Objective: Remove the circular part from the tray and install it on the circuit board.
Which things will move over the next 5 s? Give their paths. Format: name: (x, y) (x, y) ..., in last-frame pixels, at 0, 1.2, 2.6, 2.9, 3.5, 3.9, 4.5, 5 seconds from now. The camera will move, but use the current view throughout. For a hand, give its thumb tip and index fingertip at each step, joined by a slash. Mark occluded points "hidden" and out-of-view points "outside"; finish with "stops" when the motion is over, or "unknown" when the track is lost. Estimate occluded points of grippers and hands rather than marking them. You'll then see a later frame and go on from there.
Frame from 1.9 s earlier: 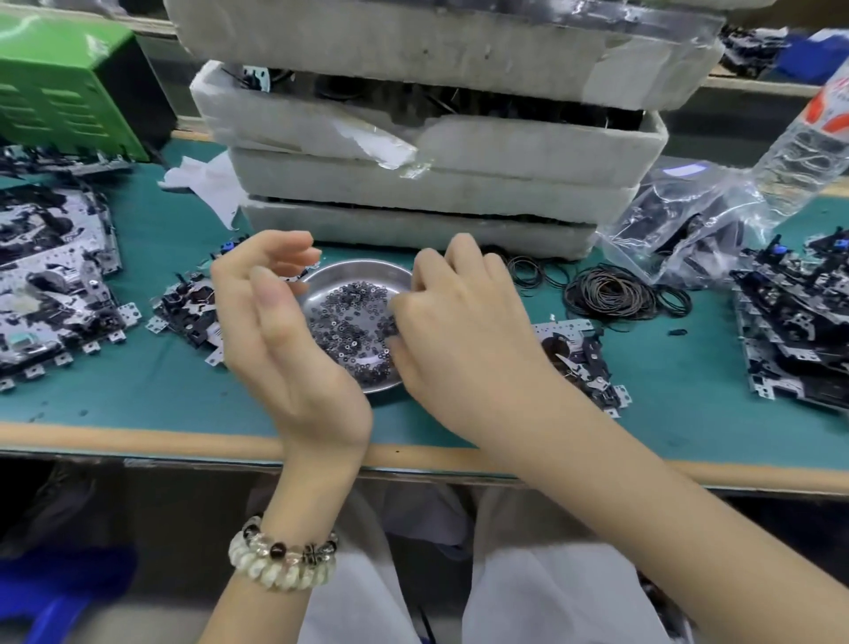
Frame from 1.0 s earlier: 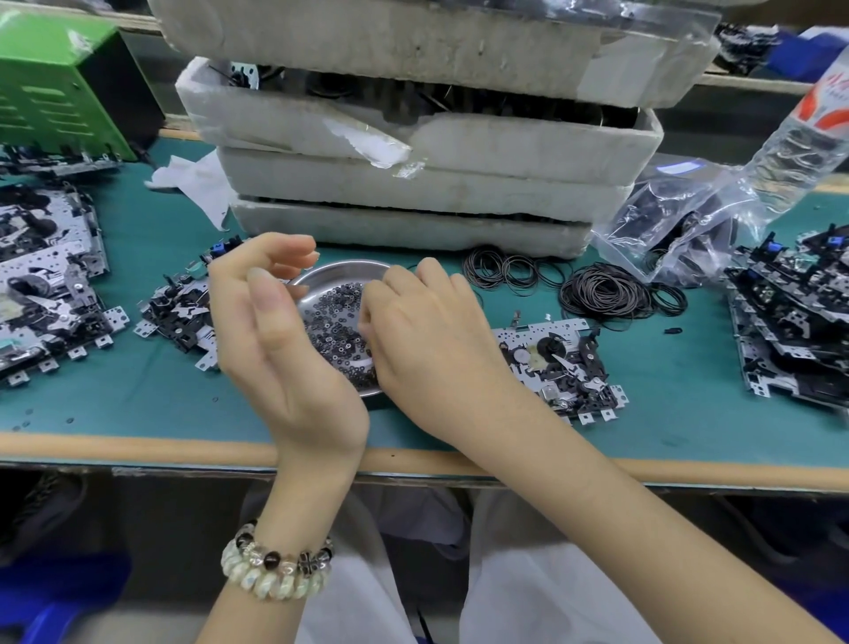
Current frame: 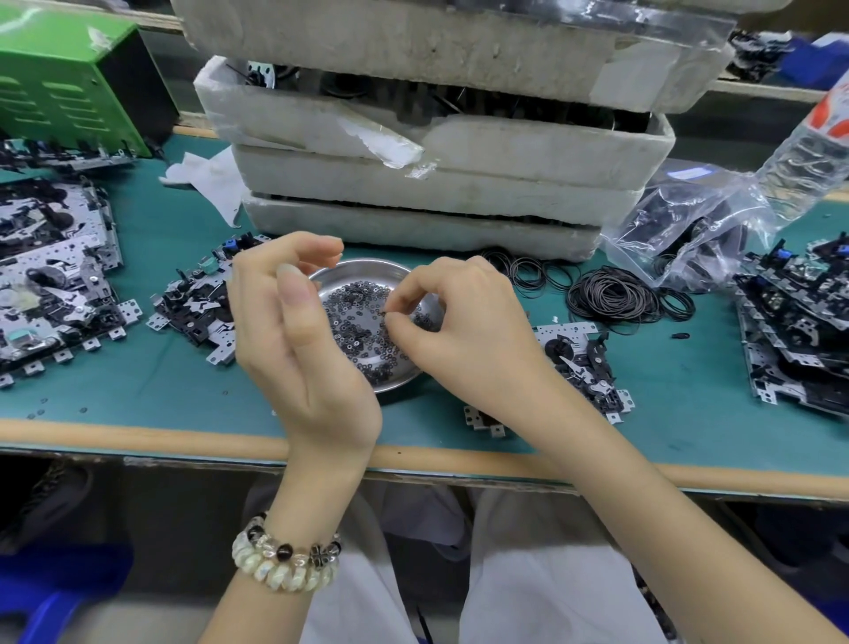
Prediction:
metal and black cassette mechanism board: (568, 365) (568, 365) (563, 383) (564, 386) (562, 386) (562, 386) (556, 382) (552, 385)
tiny dark washer: (383, 312) (371, 338) (575, 361) (577, 366) (569, 365) (574, 368) (571, 369) hidden
left hand: (272, 266)/(322, 241) (276, 269)/(328, 245) (607, 428)/(579, 327) (597, 425)/(577, 326) (595, 422)/(573, 328) (595, 423)/(573, 328) (596, 429)/(572, 316) (598, 428)/(565, 315)
right hand: (388, 312)/(380, 316) (366, 325)/(374, 328) (573, 363)/(583, 373) (578, 369)/(585, 377) (563, 364)/(581, 381) (568, 368)/(581, 375) (565, 377)/(579, 377) (566, 350)/(586, 343)

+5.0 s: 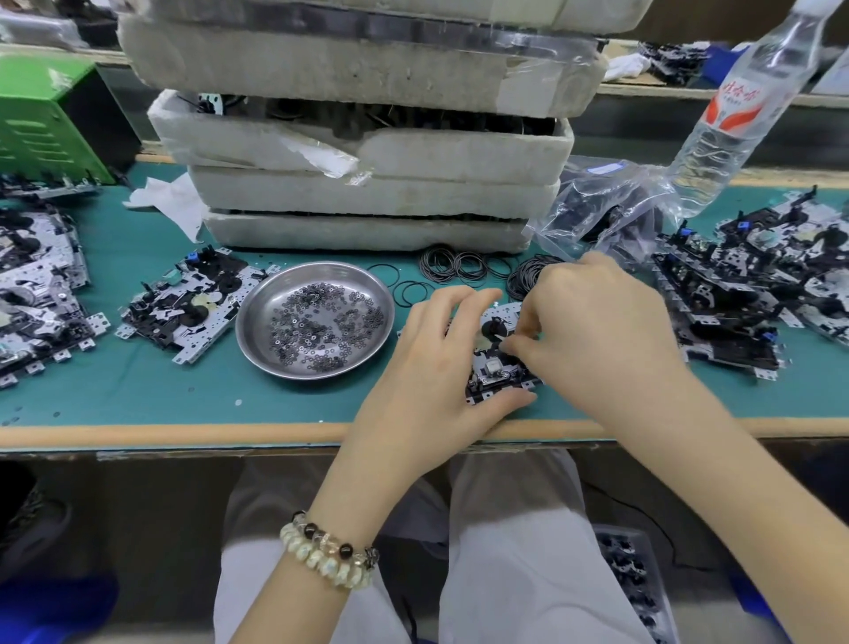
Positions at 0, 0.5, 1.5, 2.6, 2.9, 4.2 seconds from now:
left hand: (531, 392)/(497, 296) (522, 382)/(496, 300) (522, 389)/(495, 301) (454, 365)/(471, 275) (458, 355)/(469, 272) (464, 343)/(468, 277)
right hand: (500, 326)/(517, 319) (514, 327)/(548, 324) (516, 331)/(527, 326) (491, 419)/(462, 274) (488, 409)/(462, 276) (571, 296)/(574, 282)

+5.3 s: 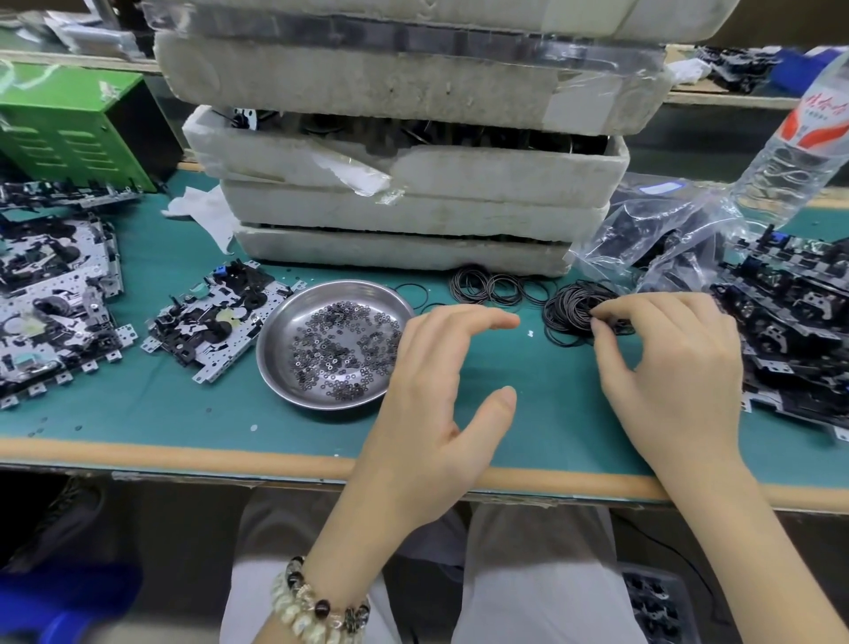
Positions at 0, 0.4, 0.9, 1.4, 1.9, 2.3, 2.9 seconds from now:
metal and black cassette mechanism board: (220, 319) (220, 319) (220, 319) (220, 319) (241, 306) (218, 277) (553, 370)
thin black rubber belt: hidden hidden hidden (587, 325) (492, 344) (537, 333) (667, 336)
left hand: (503, 384)/(512, 324) (506, 383)/(515, 328) (506, 384)/(518, 331) (505, 386)/(517, 335) (264, 308)/(239, 293) (203, 245)/(186, 273) (541, 299)/(548, 356)
right hand: (608, 320)/(605, 318) (604, 325)/(602, 320) (598, 325)/(601, 315) (603, 325)/(603, 321) (511, 337)/(513, 340) (557, 328)/(560, 330) (704, 315)/(709, 316)

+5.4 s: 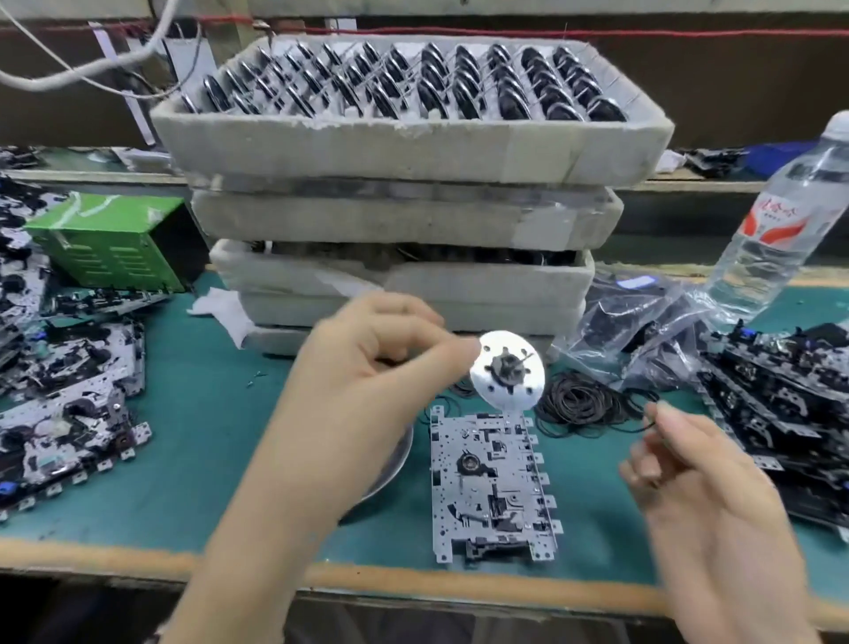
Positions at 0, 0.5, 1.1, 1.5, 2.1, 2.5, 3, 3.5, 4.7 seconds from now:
metal and black cassette mechanism board: (491, 485) (491, 485) (491, 485) (491, 485) (491, 485) (491, 485) (491, 485) (539, 511) (553, 510)
round silver and black flywheel: (507, 370) (501, 474) (509, 506) (526, 487) (513, 467) (514, 468) (516, 503) (562, 456) (565, 464)
thin black rubber belt: (631, 414) (515, 474) (545, 494) (528, 487) (559, 455) (564, 457) hidden hidden hidden
left hand: (495, 341)/(485, 363) (477, 458)/(475, 481) (474, 481)/(477, 495) (483, 445)/(472, 445) (485, 430)/(473, 435) (487, 434)/(481, 433) (487, 434)/(472, 421) (506, 414)/(498, 426) (597, 452)/(589, 448)
right hand: (662, 424)/(643, 423) (548, 478)/(541, 488) (565, 495)/(548, 492) (535, 492)/(577, 497) (529, 475)/(574, 462) (533, 475)/(579, 466) (517, 526)/(576, 514) (560, 478)/(616, 495) (639, 501)/(622, 500)

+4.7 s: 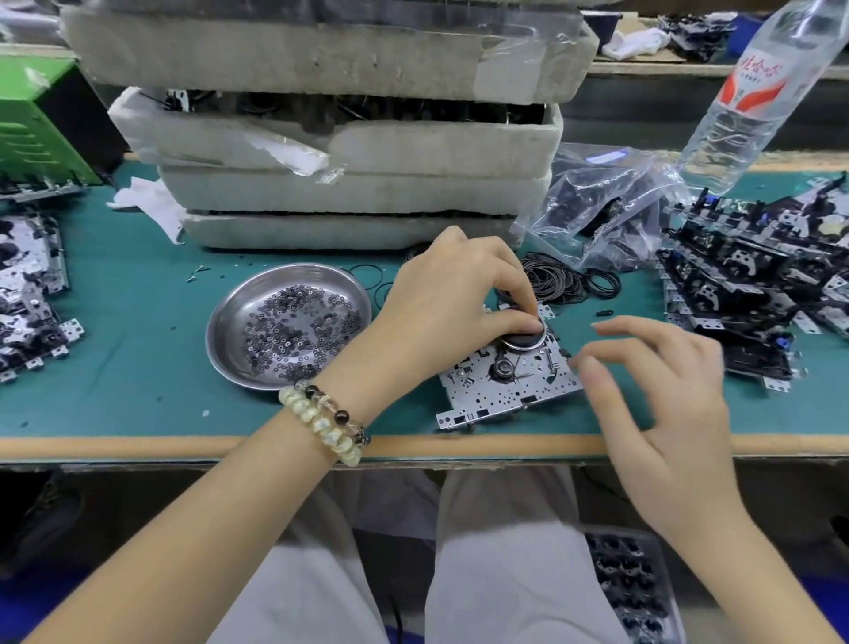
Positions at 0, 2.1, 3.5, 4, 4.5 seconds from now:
metal and black cassette mechanism board: (507, 368) (456, 341) (473, 339) stops
tiny dark washer: hidden hidden hidden (324, 296) (438, 270)
left hand: (553, 320)/(546, 318) (202, 263)/(257, 244) (155, 286)/(244, 263) unknown
right hand: (591, 358)/(574, 363) (448, 383)/(441, 440) (310, 313)/(329, 318) (297, 297)/(333, 316) (433, 260)/(441, 281)

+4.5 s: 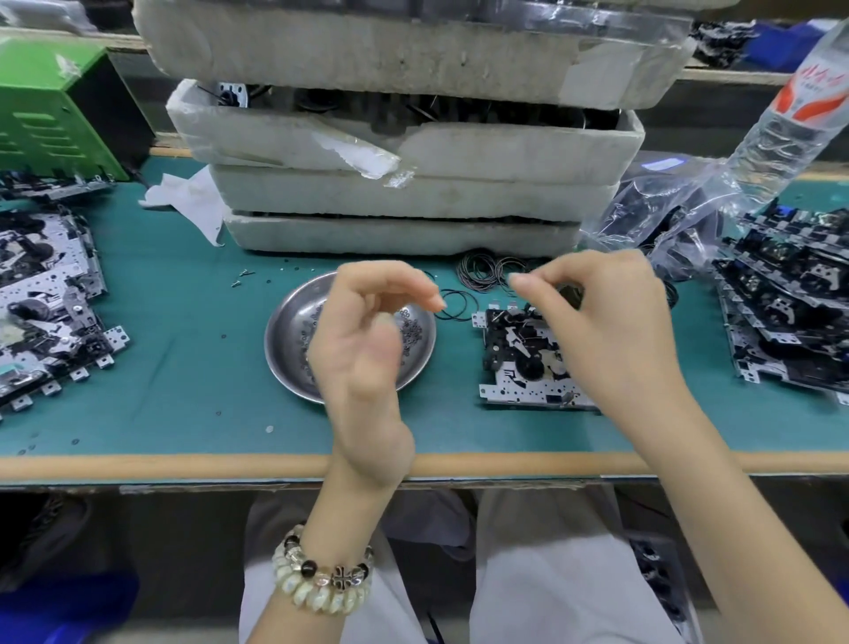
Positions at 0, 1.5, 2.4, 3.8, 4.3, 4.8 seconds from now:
metal and black cassette mechanism board: (533, 359) (532, 361) (527, 364) (553, 375) (690, 323) outside
tiny dark washer: (509, 279) (516, 312) (518, 324) hidden hidden hidden
left hand: (403, 288)/(434, 274) (541, 393)/(537, 278) (546, 407)/(542, 283) (546, 380)/(546, 275) (495, 305)/(506, 221) (604, 302)/(601, 251)
right hand: (506, 268)/(510, 290) (524, 298)/(528, 307) (533, 319)/(537, 324) (545, 435)/(537, 290) (659, 404)/(671, 243) outside

